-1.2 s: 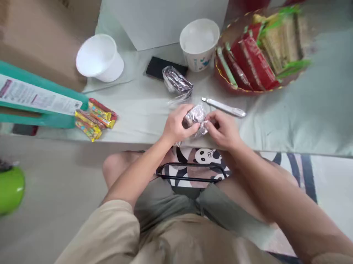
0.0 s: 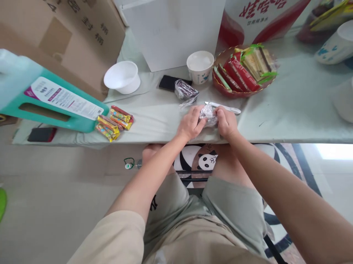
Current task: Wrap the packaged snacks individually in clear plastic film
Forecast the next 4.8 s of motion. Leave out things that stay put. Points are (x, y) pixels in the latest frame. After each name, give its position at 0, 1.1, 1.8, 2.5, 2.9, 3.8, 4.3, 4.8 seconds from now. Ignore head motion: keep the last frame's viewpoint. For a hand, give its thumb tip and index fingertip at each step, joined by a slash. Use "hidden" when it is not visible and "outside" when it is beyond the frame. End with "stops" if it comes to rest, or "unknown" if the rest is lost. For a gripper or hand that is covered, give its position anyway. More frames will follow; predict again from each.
white utility knife: (225, 109) (225, 109) (232, 113) (235, 128) (251, 108) stops
bunch of brown and green snack packets: (207, 114) (209, 115) (205, 116) (202, 113) (202, 114) (209, 120) stops
clear plastic film sheet: (208, 114) (210, 115) (209, 117) (206, 113) (206, 114) (215, 120) (222, 119) (217, 117)
left hand: (206, 118)/(205, 106) (204, 116)/(205, 106) (201, 118)/(202, 110) (201, 116)/(196, 109) (200, 116)/(198, 105) (196, 111)/(196, 115) (198, 107)/(194, 110) (188, 112)/(184, 103)
right hand: (219, 108)/(214, 117) (223, 107)/(217, 113) (232, 118)/(229, 117) (236, 135)/(237, 132) (230, 121)/(227, 106) (234, 123)/(232, 120) (242, 121)/(246, 121) (229, 125)/(221, 124)

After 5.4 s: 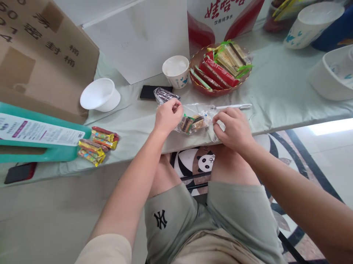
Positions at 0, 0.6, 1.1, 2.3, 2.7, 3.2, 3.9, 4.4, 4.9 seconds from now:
bunch of brown and green snack packets: (191, 123) (198, 128) (189, 126) (194, 130) (194, 128) (195, 125) (194, 123) (189, 108) (197, 97)
clear plastic film sheet: (197, 120) (199, 134) (195, 136) (201, 141) (204, 143) (201, 143) (199, 144) (196, 131) (197, 126)
left hand: (179, 107)/(181, 109) (185, 136)/(186, 138) (181, 137)/(185, 129) (181, 137)/(185, 137) (182, 138)/(186, 135) (183, 138)/(190, 133) (195, 143)/(193, 135) (188, 133)/(190, 133) (191, 136)/(192, 133)
right hand: (215, 123)/(211, 125) (208, 127)/(208, 130) (189, 134)/(194, 120) (201, 136)/(194, 124) (200, 129)/(199, 120) (194, 127)/(199, 121) (193, 125)/(199, 120) (187, 114)/(193, 108) (197, 104)/(200, 91)

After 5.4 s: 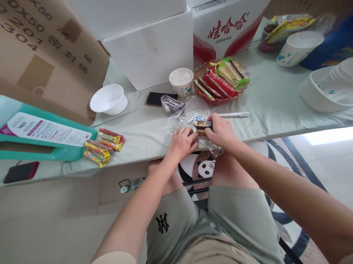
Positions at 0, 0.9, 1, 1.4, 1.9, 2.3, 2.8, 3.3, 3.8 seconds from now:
bunch of brown and green snack packets: (203, 126) (222, 113) (208, 117) (197, 124) (207, 121) (240, 57) (215, 69) (218, 77) (218, 77)
clear plastic film sheet: (196, 125) (200, 130) (200, 132) (202, 134) (199, 131) stops
left hand: (195, 140)/(196, 137) (194, 140)/(195, 139) (194, 141)/(194, 141) (193, 141)/(193, 142) (193, 140)/(193, 140) (191, 140)/(192, 141) (192, 139)/(192, 141) (192, 140)/(193, 141) (194, 148)/(195, 135)
right hand: (208, 128)/(206, 123) (218, 121)/(219, 113) (206, 125)/(208, 119) (197, 130)/(198, 128) (206, 126)/(207, 123) (237, 66)/(241, 66) (211, 78)/(211, 62) (223, 73)/(227, 53) (218, 150)/(215, 151)

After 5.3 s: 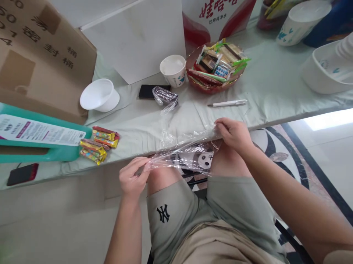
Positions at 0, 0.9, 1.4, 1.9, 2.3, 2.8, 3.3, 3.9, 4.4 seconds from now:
clear plastic film sheet: (183, 145) (185, 142) (192, 149) (173, 60) (189, 122) (194, 124) (189, 124) (187, 154) (212, 172)
left hand: (149, 161)/(152, 162) (155, 157)/(158, 158) (165, 136)/(166, 140) (156, 131)/(156, 129) (164, 146)/(164, 148) (159, 131)/(161, 136) (159, 125)/(160, 130) (164, 150)/(167, 146) (199, 152)/(197, 140)
right hand: (219, 125)/(213, 125) (207, 162)/(201, 164) (227, 125)/(226, 130) unknown

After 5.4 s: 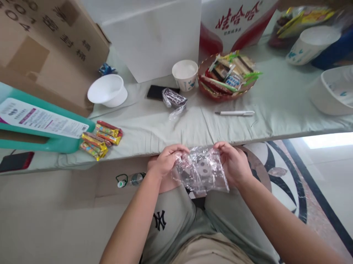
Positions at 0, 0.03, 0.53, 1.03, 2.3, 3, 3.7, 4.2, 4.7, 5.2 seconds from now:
white utility knife: (235, 113) (235, 113) (235, 113) (235, 113) (235, 113) (235, 113) (235, 113) (235, 113) (237, 112) (212, 115)
clear plastic film sheet: (201, 169) (199, 170) (197, 134) (196, 135) hidden hidden hidden hidden hidden hidden
bunch of dark red snack packets: (174, 98) (174, 98) (174, 98) (174, 98) (174, 98) (181, 112) (175, 112) (196, 116) (180, 107) (182, 107)
clear plastic film sheet: (175, 102) (175, 102) (175, 102) (175, 102) (175, 102) (183, 117) (177, 117) (197, 119) (180, 108) (183, 108)
left hand: (187, 151)/(189, 152) (186, 151)/(188, 153) (189, 125)/(185, 111) (193, 141)/(195, 136) (125, 86)/(131, 92) (176, 96)/(172, 94) (172, 97)/(170, 97) (200, 112)/(200, 112) (179, 102)/(174, 97) (181, 100)/(173, 95)
right hand: (218, 145)/(215, 147) (220, 144)/(216, 147) (203, 132)/(207, 130) (198, 130)/(204, 124) unknown

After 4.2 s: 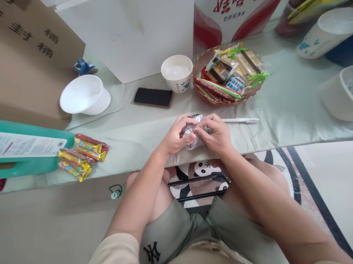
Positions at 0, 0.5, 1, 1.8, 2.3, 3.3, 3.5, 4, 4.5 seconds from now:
white utility knife: (238, 121) (239, 122) (211, 128) (201, 128) (223, 118) (227, 125) stops
bunch of dark red snack packets: (192, 131) (173, 119) (176, 118) (190, 120) (188, 123) (186, 127) (184, 125) (176, 134) (178, 136)
clear plastic film sheet: (193, 132) (174, 119) (177, 118) (191, 120) (189, 124) (189, 128) (194, 126) (185, 125) (175, 132)
left hand: (197, 131)/(197, 128) (172, 115)/(165, 109) (174, 113)/(164, 105) (192, 119)/(184, 109) (178, 118)/(174, 113) (163, 127)/(155, 116) (171, 129)/(167, 128) (154, 113)/(156, 121) (139, 109)/(140, 119)
right hand: (195, 127)/(196, 129) (220, 124)/(217, 122) (204, 125)/(201, 120) (199, 127)/(198, 140) (221, 124)/(215, 112) (223, 131)/(222, 124) (217, 122)/(214, 121) (180, 145)/(168, 139) (188, 145)/(179, 133)

